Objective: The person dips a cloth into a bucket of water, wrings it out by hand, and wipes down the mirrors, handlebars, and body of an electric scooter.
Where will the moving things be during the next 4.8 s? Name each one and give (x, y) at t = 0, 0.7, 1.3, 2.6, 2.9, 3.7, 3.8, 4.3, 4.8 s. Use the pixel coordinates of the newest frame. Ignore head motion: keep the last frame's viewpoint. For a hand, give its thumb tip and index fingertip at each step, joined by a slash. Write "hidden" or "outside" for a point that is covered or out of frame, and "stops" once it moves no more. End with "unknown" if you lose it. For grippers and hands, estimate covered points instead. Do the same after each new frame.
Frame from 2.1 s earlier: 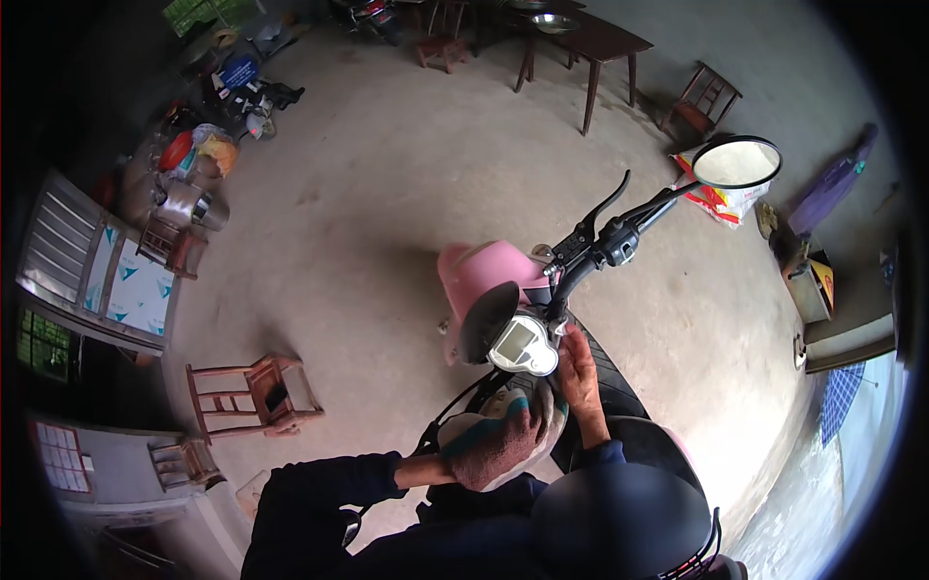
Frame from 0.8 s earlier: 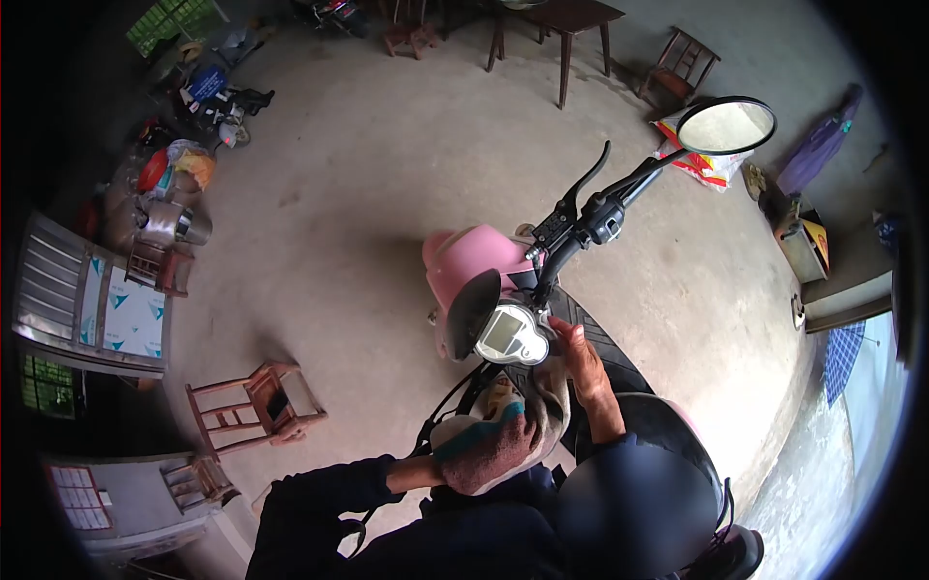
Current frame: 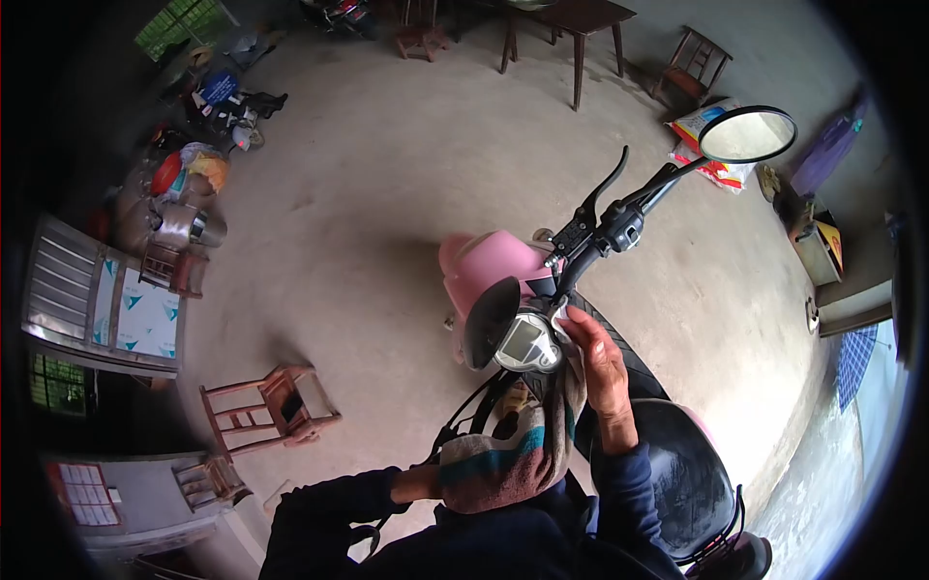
striped cloth towel: (511, 449) (499, 434) (469, 428) (485, 447) (488, 435) (495, 420) (501, 421) (537, 454) (492, 432)
left hand: (521, 462)/(550, 442) (515, 424)/(550, 398) (496, 451)/(514, 398) (466, 457)/(504, 429) (465, 449)/(497, 410) (509, 429)/(524, 392) (497, 437)/(517, 402) (494, 483)/(522, 443) (478, 467)/(496, 404)
right hand: (604, 341)/(570, 311) (554, 281)/(519, 294) (585, 367)/(557, 347) (527, 358)/(526, 323) (544, 329)/(540, 310) (521, 314)/(511, 300) (524, 317)/(508, 294) (580, 318)/(588, 304) (522, 330)/(509, 322)

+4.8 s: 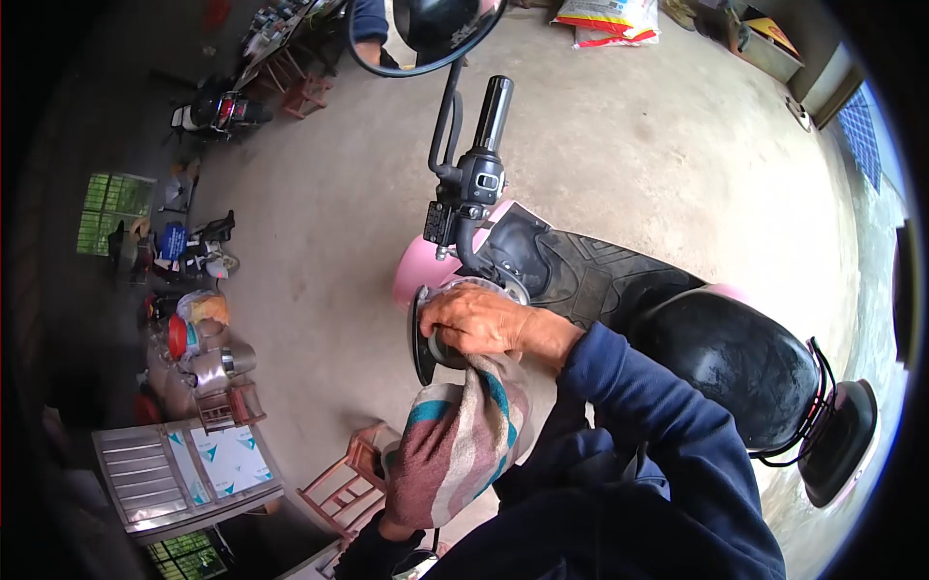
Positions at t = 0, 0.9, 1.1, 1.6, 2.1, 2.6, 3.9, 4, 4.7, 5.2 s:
striped cloth towel: (460, 439) (448, 487) (434, 491) (446, 476) (442, 383) (458, 387) (496, 392) (504, 391) (544, 380) (555, 267)
left hand: (468, 472)/(454, 412) (439, 524)/(441, 482) (432, 505)/(436, 470) (427, 496)/(435, 462) (466, 404)/(447, 353) (485, 416)/(486, 368) (489, 392)/(492, 345) (496, 392)/(498, 346) (553, 383)/(544, 350) (587, 302)/(567, 254)
right hand: (441, 335)/(429, 333) (441, 403)/(417, 354) (439, 371)/(415, 347) (447, 402)/(437, 385) (468, 292)/(441, 280) (456, 282)/(434, 264) (493, 276)/(500, 258) (501, 279)/(515, 260) (509, 283)/(494, 252) (534, 118)/(539, 90)

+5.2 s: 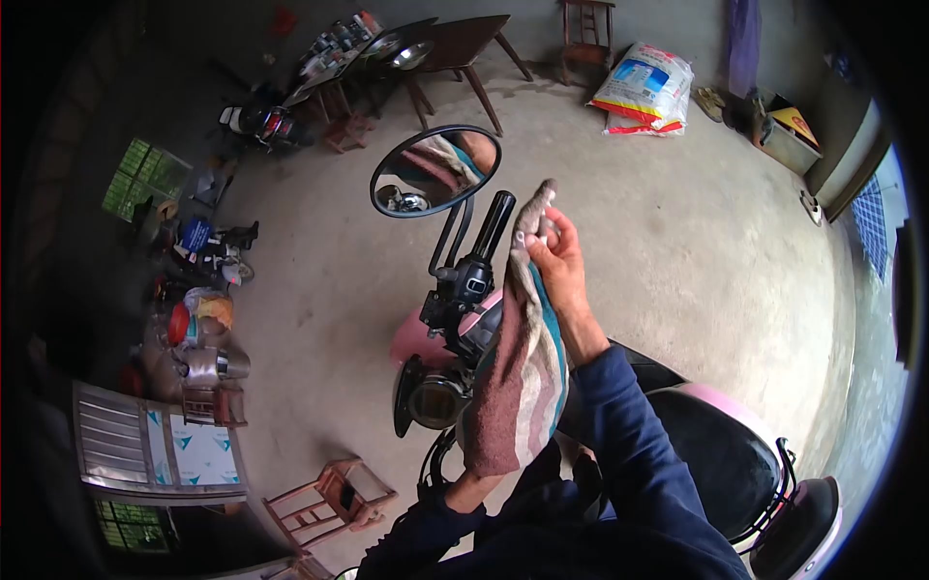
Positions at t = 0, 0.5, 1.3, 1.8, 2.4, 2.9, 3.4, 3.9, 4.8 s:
striped cloth towel: (518, 365) (509, 343) (521, 336) (508, 397) (500, 377) (428, 414) (425, 280) (383, 272) (391, 267)
left hand: (537, 398)/(530, 356) (523, 375)/(501, 334) (529, 347)/(520, 318) (526, 388)/(518, 359) (505, 376)/(499, 348) (436, 403)/(421, 376) (441, 265)/(419, 236) (423, 242)/(403, 212) (424, 235)/(409, 195)
right hand: (528, 237)/(539, 209) (495, 214)/(487, 187) (495, 182)/(487, 177) (503, 284)/(505, 269) (461, 269)/(468, 261) (514, 379)/(511, 379) (522, 406)/(520, 389) (544, 383)/(540, 365) (540, 371)/(537, 354)

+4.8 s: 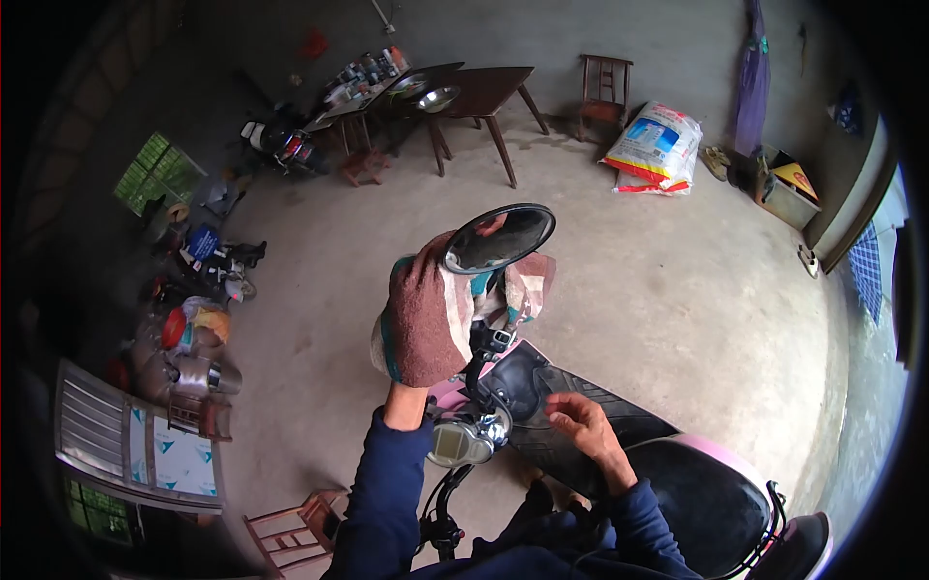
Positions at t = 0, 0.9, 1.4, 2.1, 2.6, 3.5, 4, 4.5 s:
striped cloth towel: (440, 312) (462, 332) (455, 350) (385, 340) (450, 332) (490, 370) (422, 364) (481, 311)
left hand: (472, 286)/(463, 248) (398, 353)/(417, 300) (428, 347)/(440, 312) (303, 364)/(324, 303) (478, 325)/(483, 286) (513, 398)/(500, 361) (419, 344)/(429, 334) (499, 304)/(501, 298)
right hand: (552, 416)/(549, 400) (568, 266)/(555, 245) (489, 301)/(497, 284) (455, 389)/(462, 360) (552, 478)/(551, 466) (560, 474)/(557, 465) (578, 479)/(576, 468) (589, 492)/(589, 478)

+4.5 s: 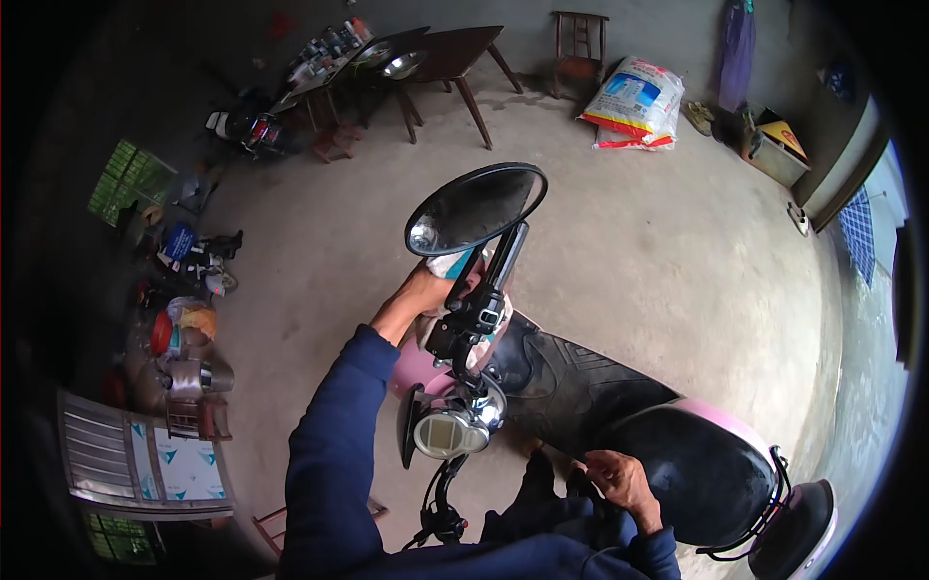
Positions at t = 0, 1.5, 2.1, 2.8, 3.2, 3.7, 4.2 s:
striped cloth towel: (462, 290) (423, 357) (418, 347) (405, 421) (402, 405) (403, 430) (423, 478)
left hand: (480, 281)/(482, 273) (420, 354)/(417, 343) (412, 340)/(410, 331) (389, 420)/(396, 413) (394, 399)/(389, 384) (394, 431)/(396, 415) (418, 490)/(418, 478)
right hand: (592, 474)/(591, 459) (579, 489)/(575, 472) (570, 489)/(565, 474) (583, 507)/(578, 495) (524, 530)/(525, 509) (454, 557)/(472, 522) (455, 548)/(469, 531)

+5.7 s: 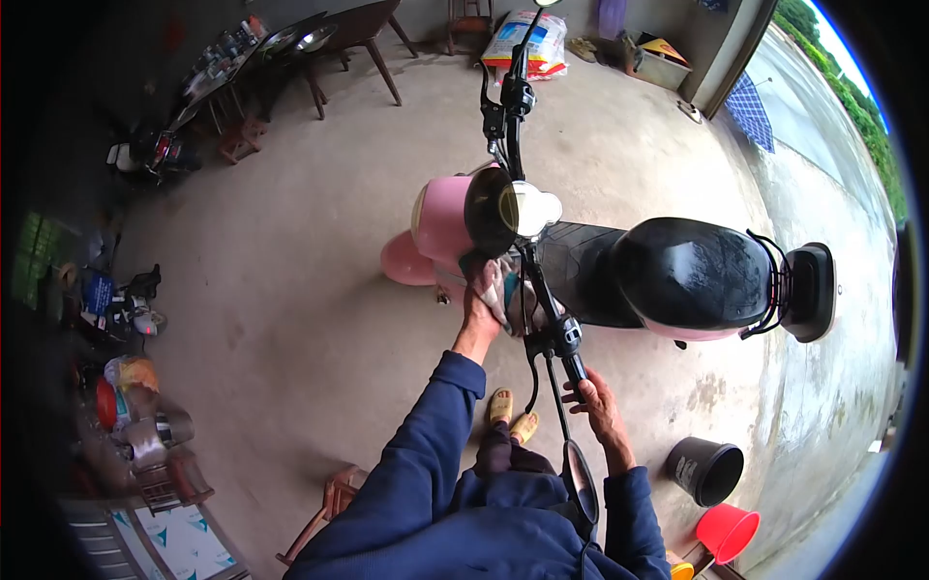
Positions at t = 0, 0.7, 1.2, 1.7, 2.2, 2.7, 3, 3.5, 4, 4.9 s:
striped cloth towel: (498, 287) (480, 277) (479, 286) (515, 340) (441, 282) (445, 267) (443, 203) (456, 216) (466, 237) (440, 185)
left hand: (481, 259)/(495, 253) (496, 283)/(488, 272) (509, 284)/(503, 275) (505, 313)/(513, 305) (404, 268)/(420, 250) (454, 268)/(446, 261) (469, 178)/(457, 173) (449, 229)/(454, 211) (456, 222)/(452, 209) (440, 175)/(441, 158)

